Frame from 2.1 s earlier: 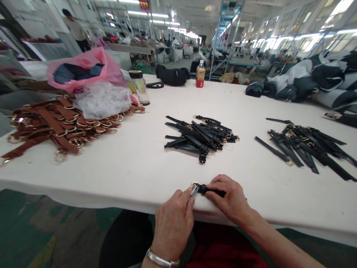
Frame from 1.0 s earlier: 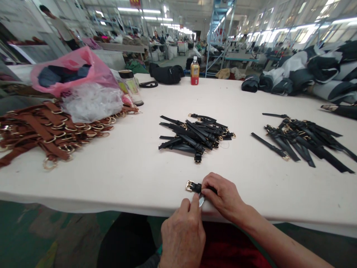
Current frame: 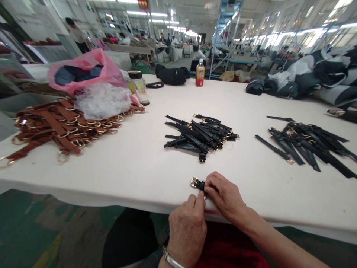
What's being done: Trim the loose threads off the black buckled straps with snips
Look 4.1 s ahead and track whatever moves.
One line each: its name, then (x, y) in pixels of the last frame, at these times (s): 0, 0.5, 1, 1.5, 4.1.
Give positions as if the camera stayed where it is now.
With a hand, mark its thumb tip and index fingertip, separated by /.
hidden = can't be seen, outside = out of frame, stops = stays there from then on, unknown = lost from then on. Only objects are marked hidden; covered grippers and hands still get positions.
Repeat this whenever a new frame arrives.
metal thread snips: (205, 197) (204, 201) (189, 194) (194, 196) (169, 181)
black buckled strap: (210, 190) (209, 192) (207, 191) (208, 193) (246, 152)
left hand: (197, 206)/(204, 194) (197, 207)/(202, 208) (187, 201)/(190, 195) (189, 203)/(193, 196) (167, 186)/(172, 178)
right hand: (207, 187)/(209, 194) (206, 186)/(207, 192) (207, 183)/(207, 188) (206, 184)/(206, 191) (256, 159)/(251, 154)

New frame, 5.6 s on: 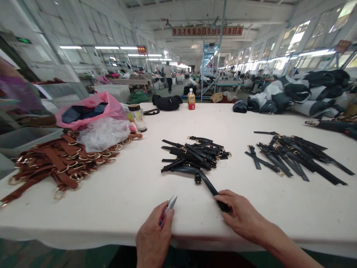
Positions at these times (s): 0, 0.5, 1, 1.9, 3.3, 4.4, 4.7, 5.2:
metal thread snips: (167, 209) (196, 215) (194, 216) (188, 211) (181, 199) (180, 197) (184, 207) (196, 213)
black buckled strap: (213, 189) (205, 196) (212, 201) (207, 203) stops
left hand: (169, 210)/(169, 203) (201, 218)/(197, 214) (202, 219)/(196, 210) (194, 213)/(194, 210) (186, 199)/(185, 197) (183, 198)/(183, 194) (186, 207)/(186, 200) (193, 219)/(198, 212)
right hand: (228, 213)/(213, 204) (202, 214)/(200, 205) (211, 215)/(208, 206) (205, 218)/(197, 208) (198, 203)/(198, 208) (200, 200)/(198, 204) (199, 200)/(199, 207) (199, 200)/(203, 207)

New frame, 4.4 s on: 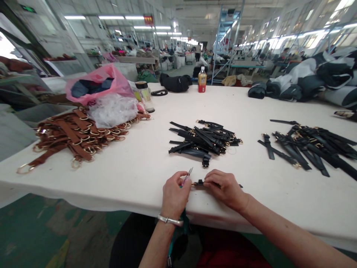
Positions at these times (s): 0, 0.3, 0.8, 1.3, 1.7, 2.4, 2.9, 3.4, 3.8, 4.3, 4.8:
metal thread snips: (186, 178) (190, 187) (202, 194) (203, 195) (204, 196) (189, 205) (189, 201) (191, 198) (191, 199) (181, 187) (177, 184)
black buckled strap: (215, 185) (216, 186) (215, 185) (215, 188) (214, 189) (213, 190) (213, 190) (213, 192) (209, 193) (210, 192) (278, 137)
left hand: (189, 179)/(189, 175) (193, 188)/(193, 181) (199, 199)/(204, 193) (201, 199)/(204, 202) (202, 200)/(204, 203) (187, 207)/(193, 198) (185, 204)/(193, 193) (187, 202)/(192, 198) (186, 203)/(194, 202) (185, 187)/(184, 179) (181, 185)/(180, 179)
right hand: (207, 183)/(204, 186) (206, 183)/(205, 188) (206, 182)/(209, 189) (205, 184)/(209, 192) (205, 185)/(209, 194) (217, 211)/(214, 195) (201, 186)/(203, 191) (198, 186)/(200, 191) (208, 196)/(211, 205) (220, 198)/(213, 188) (277, 142)/(282, 137)

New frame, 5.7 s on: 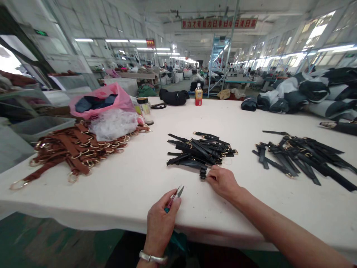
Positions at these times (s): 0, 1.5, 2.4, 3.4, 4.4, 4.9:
metal thread snips: (175, 197) (194, 216) hidden (195, 213) (201, 207) (178, 204)
black buckled strap: (203, 171) (200, 194) (207, 197) (207, 194) (210, 192) (205, 198)
left hand: (180, 197)/(177, 191) (183, 235)/(192, 217) (186, 229)/(198, 214) (190, 217)/(195, 210) (194, 212)/(201, 210) (181, 203)/(182, 197)
right hand: (211, 177)/(210, 182) (200, 214)/(199, 220) (217, 205)/(211, 201) (208, 193)/(208, 197) (204, 198)/(205, 203) (241, 243)/(232, 245)

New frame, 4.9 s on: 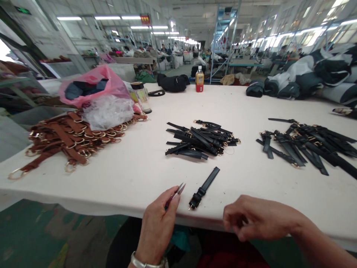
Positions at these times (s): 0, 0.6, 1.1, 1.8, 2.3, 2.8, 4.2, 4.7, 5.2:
metal thread snips: (176, 195) (177, 194) (169, 187) (167, 189) (183, 195) (188, 196) (192, 195) (192, 194) (197, 195)
black buckled strap: (204, 188) (223, 177) hidden hidden hidden hidden hidden hidden hidden
black buckled strap: hidden hidden (210, 145) (202, 179) (207, 187) stops
left hand: (179, 194)/(180, 187) (179, 195)/(179, 190) (169, 188)/(169, 182) (168, 190)/(169, 182) (183, 198)/(186, 187) (185, 200)/(190, 189) (186, 202)/(192, 190) (189, 204)/(197, 188) (191, 204)/(197, 192)
right hand: (240, 234)/(231, 237) (222, 181)/(218, 177) (218, 151)/(215, 143) (218, 182)/(211, 183) (210, 195)/(203, 187) (203, 188)/(198, 190) (197, 179)/(199, 184) (196, 183)/(198, 186) (212, 180)/(216, 186)

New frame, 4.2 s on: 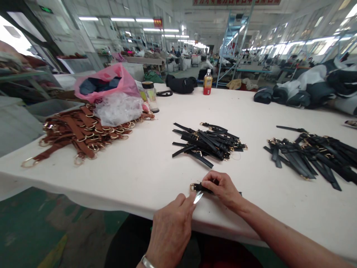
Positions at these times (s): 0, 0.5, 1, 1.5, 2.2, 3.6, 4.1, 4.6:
metal thread snips: (197, 198) (196, 198) (201, 198) (186, 195) (182, 196) hidden hidden (185, 200)
black buckled strap: (214, 191) (214, 191) (215, 191) (217, 192) (221, 198) (298, 157) hidden hidden
left hand: (191, 205)/(197, 193) (193, 207)/(202, 192) (196, 207)/(201, 195) (185, 200)/(188, 190) (181, 203)/(182, 192) unknown
right hand: (202, 182)/(204, 187) (202, 186)/(203, 189) (219, 185)/(223, 191) (230, 199)/(223, 187) (227, 200)/(220, 200) (283, 157)/(279, 157) (211, 172)/(208, 164) (204, 163)/(204, 160)

